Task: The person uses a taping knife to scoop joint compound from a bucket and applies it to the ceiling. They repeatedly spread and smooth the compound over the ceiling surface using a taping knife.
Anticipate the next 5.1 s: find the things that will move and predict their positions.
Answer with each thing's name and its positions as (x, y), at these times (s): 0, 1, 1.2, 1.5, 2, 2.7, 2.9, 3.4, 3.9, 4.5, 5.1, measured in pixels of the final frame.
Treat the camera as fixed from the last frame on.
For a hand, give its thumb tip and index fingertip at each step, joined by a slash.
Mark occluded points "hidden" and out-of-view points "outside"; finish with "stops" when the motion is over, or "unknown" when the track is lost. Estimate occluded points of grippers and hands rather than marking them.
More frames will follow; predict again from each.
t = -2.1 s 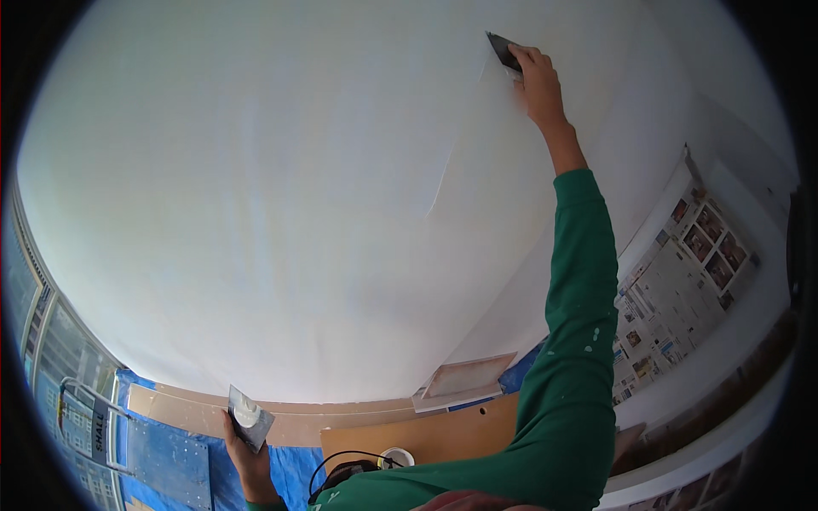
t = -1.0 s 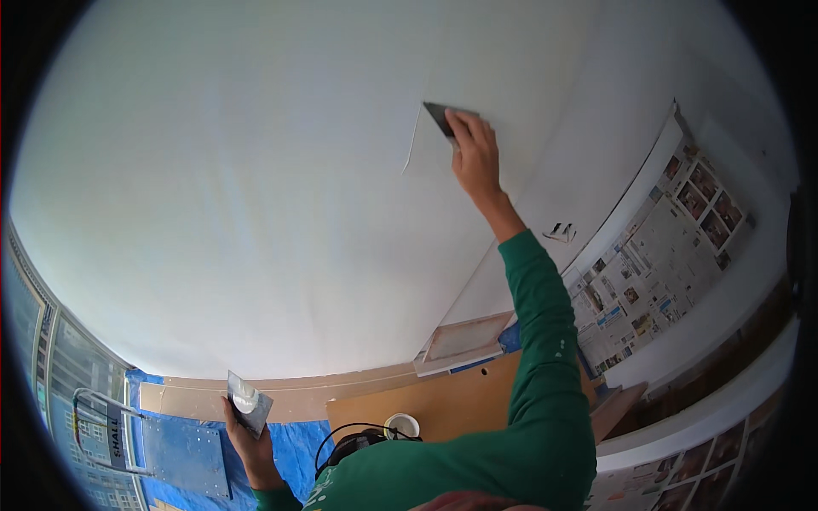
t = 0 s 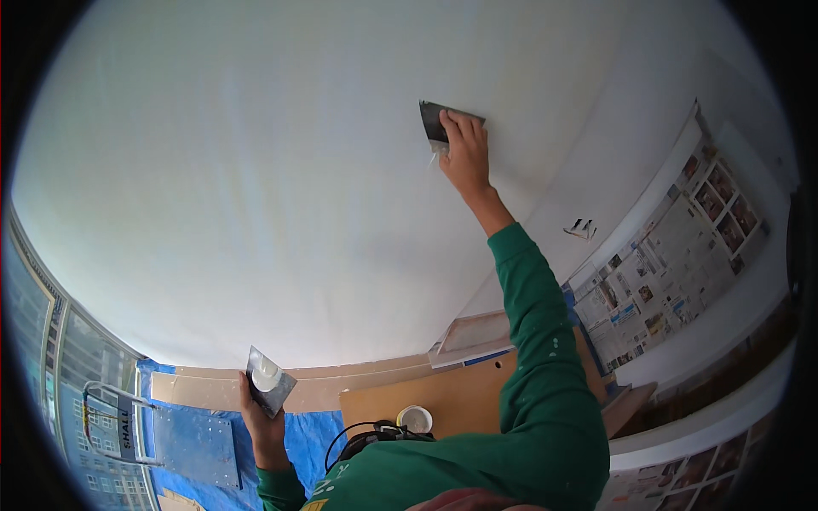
wide metal scraper with taped grip: (444, 125) (323, 336) (351, 304) (325, 399) (445, 114) outside outside (461, 33) (430, 164) (369, 263) (358, 297)
smaller metal scraper blade: (268, 382) (296, 388) (259, 380) (283, 400) (275, 385) (272, 417) (271, 413) (270, 396) (266, 392) (301, 340) (310, 363)
left hand: (238, 376)/(253, 363) (239, 373)/(278, 358) (208, 401)/(233, 365) (305, 462)/(277, 405) (249, 395)/(257, 378) (251, 428)/(255, 412) (251, 424)/(255, 408) (247, 400)/(256, 387) (241, 394)/(253, 383) (258, 337)/(288, 323) (249, 350)/(291, 336)
right hand: (447, 146)/(443, 114) (343, 349)/(314, 351) (371, 317)/(345, 297) (341, 367)/(319, 376) (476, 102)/(457, 89) outside outside (479, 56)/(466, 27) (435, 184)/(430, 154) (380, 275)/(362, 254) (379, 310)/(352, 314)

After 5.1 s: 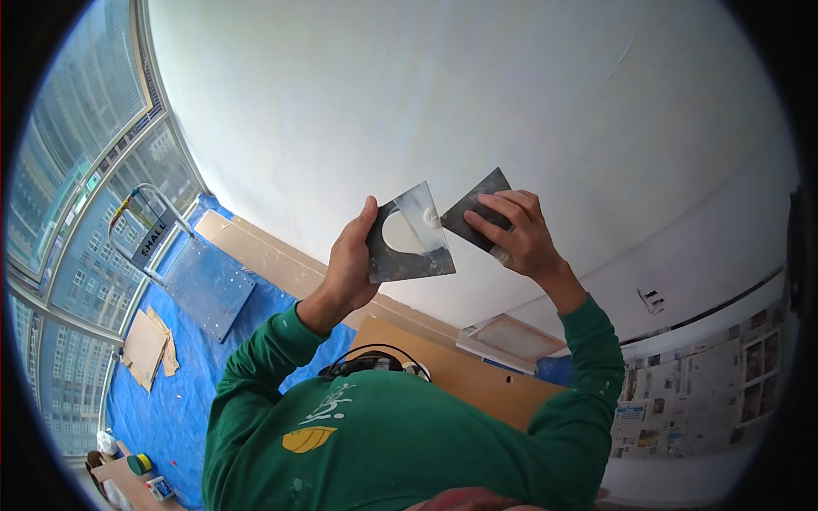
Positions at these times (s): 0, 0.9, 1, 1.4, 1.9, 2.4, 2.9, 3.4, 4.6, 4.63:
wide metal scraper with taped grip: (481, 211) (475, 218) (545, 151) outside outside (628, 25) (557, 121) (519, 162) (462, 212) (459, 214)
smaller metal scraper blade: (409, 238) (400, 228) (384, 239) (300, 271) (274, 287) (289, 261) (280, 266) (318, 258) (369, 227) (369, 227)
left hand: (366, 195)/(406, 208) (387, 262)/(398, 231) (364, 255)/(370, 236) (275, 273)/(289, 264) (255, 295)/(268, 288) (269, 263)/(282, 256) (259, 265)/(273, 260) (287, 248)/(307, 241) (321, 215)/(355, 208) (320, 216)/(353, 209)
right hand: (488, 233)/(470, 219) (510, 200)/(496, 193) (575, 146)/(564, 135) (688, 6)/(689, 2) outside (640, 51)/(632, 23) (561, 143)/(563, 115) (515, 176)/(516, 161) (471, 231)/(464, 210) (469, 231)/(463, 210)

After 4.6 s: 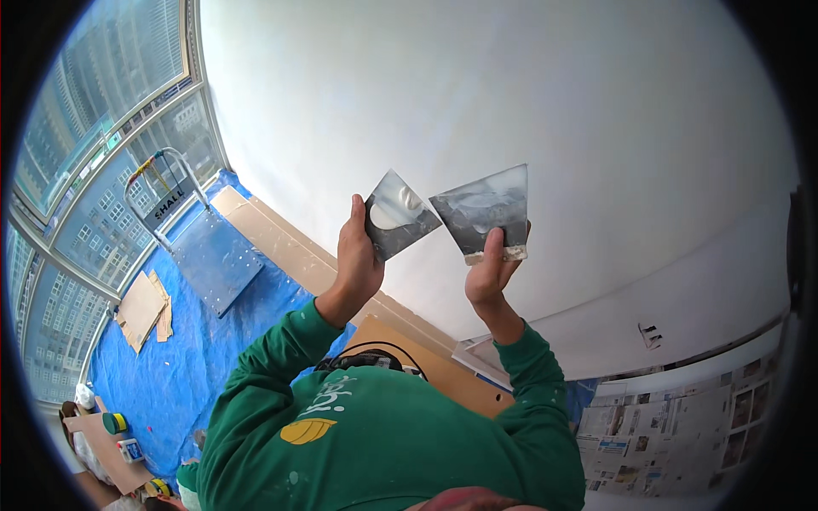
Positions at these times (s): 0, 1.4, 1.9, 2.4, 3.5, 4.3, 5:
wide metal scraper with taped grip: (487, 213) (479, 224) (432, 236) (481, 221) (434, 245) (682, 6) (660, 12)
smaller metal scraper blade: (397, 216) (392, 198) (411, 200) (397, 246) (403, 211) (313, 276) (307, 265)
left hand: (353, 198)/(385, 196) (344, 179)/(380, 183) (382, 201)/(404, 195) (363, 228)/(387, 236) (393, 268)/(401, 223) (305, 284)/(307, 273) (295, 267)/(299, 263)
right hand: (494, 231)/(491, 211) (497, 233)/(486, 231) (450, 243)/(447, 239) (491, 239)/(503, 212) (457, 230)/(437, 225) (692, 16)/(692, 11) (673, 33)/(663, 9)

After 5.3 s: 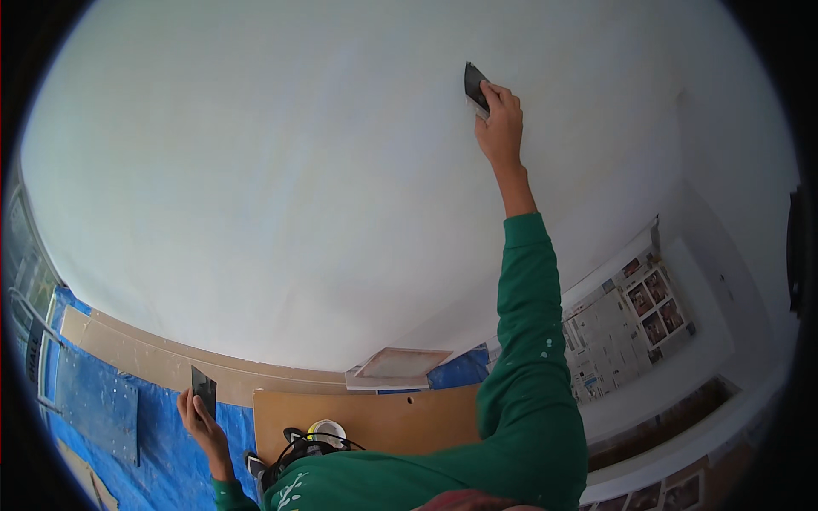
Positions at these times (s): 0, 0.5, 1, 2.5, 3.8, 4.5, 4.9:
wide metal scraper with taped grip: (477, 88) (394, 187) (359, 257) (503, 127) (482, 85) (373, 200) (338, 324)
smaller metal scraper blade: (203, 390) (206, 398) (258, 361) (233, 375) (200, 378) (202, 392) (261, 362)
left hand: (195, 398)/(194, 389) (196, 405)/(198, 398) (216, 353)/(245, 343) (236, 399)/(232, 375) (189, 386)/(190, 377) (189, 399)/(191, 389) (218, 348)/(251, 343)
right hand: (482, 112)/(483, 83) (400, 208)/(401, 180) (364, 267)/(362, 247) (527, 131)/(513, 109) (486, 108)/(487, 79) (378, 221)/(381, 194) (345, 337)/(324, 313)

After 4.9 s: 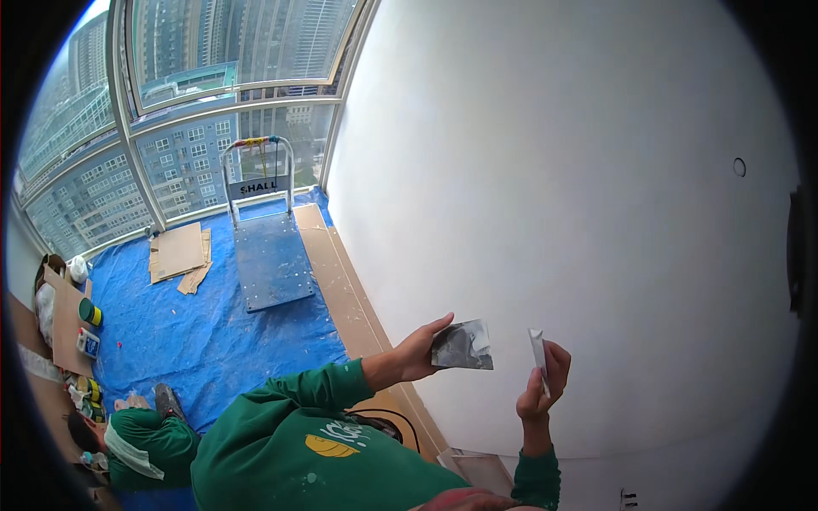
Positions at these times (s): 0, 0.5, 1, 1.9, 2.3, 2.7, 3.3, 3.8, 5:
wide metal scraper with taped grip: (539, 358) (527, 336) (520, 358) (759, 181) (753, 187) (708, 236) (618, 304) (567, 323) (571, 367)
smaller metal scraper blade: (463, 346) (464, 327) (494, 326) (354, 344) (360, 329) (379, 323) (374, 323) (428, 335) (536, 340)
left hand: (450, 313)/(468, 332) (447, 293)/(465, 304) (474, 363)/(495, 335) (346, 343)/(351, 336) (352, 325)/(357, 322) (371, 317)/(372, 317) (366, 318)/(371, 315) (409, 308)/(424, 316) (526, 308)/(537, 323)
right hand: (535, 370)/(539, 345) (526, 354)/(530, 328) (553, 349)/(539, 339) (766, 194)/(764, 180) (757, 208)/(756, 185) (705, 260)/(714, 235) (610, 325)/(626, 303) (560, 337)/(569, 320) (560, 380)/(563, 365)

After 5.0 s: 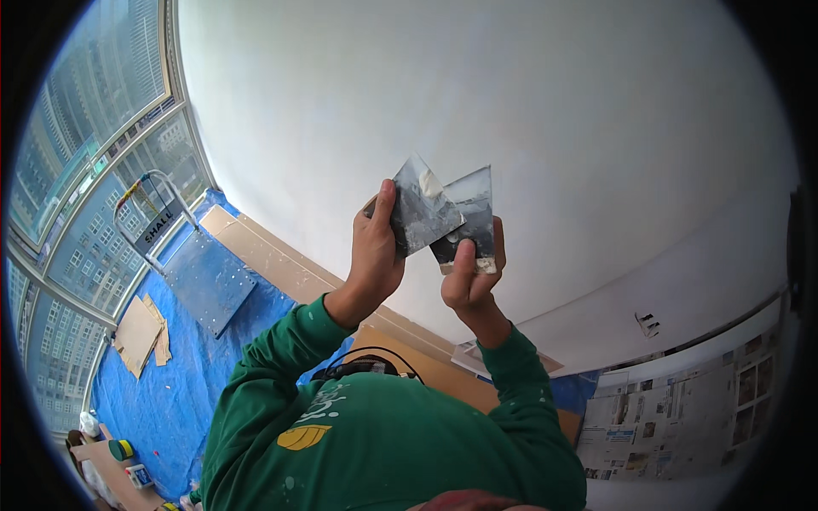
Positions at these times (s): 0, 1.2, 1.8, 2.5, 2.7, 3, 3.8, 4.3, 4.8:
wide metal scraper with taped grip: (468, 217) (446, 250) outside outside outside (566, 33) (493, 141) (366, 286) (618, 24)
smaller metal scraper blade: (417, 208) (408, 205) (288, 304) (272, 325) (272, 317) (277, 313) (276, 310) (343, 240) (309, 269)
left hand: (382, 181)/(411, 190) (400, 256)/(406, 214) (282, 312)/(282, 305) (260, 324)/(266, 327) (261, 314)/(266, 318) (267, 310)/(272, 311) (263, 309)/(269, 310) (317, 224)/(358, 230) (273, 249)/(299, 233)
right hand: (462, 238)/(457, 220) (474, 231)/(462, 233) (645, 2)/(647, 2) outside (609, 7)/outside (573, 55)/(572, 31) (498, 158)/(499, 135) (377, 309)/(350, 295) (627, 44)/(619, 16)

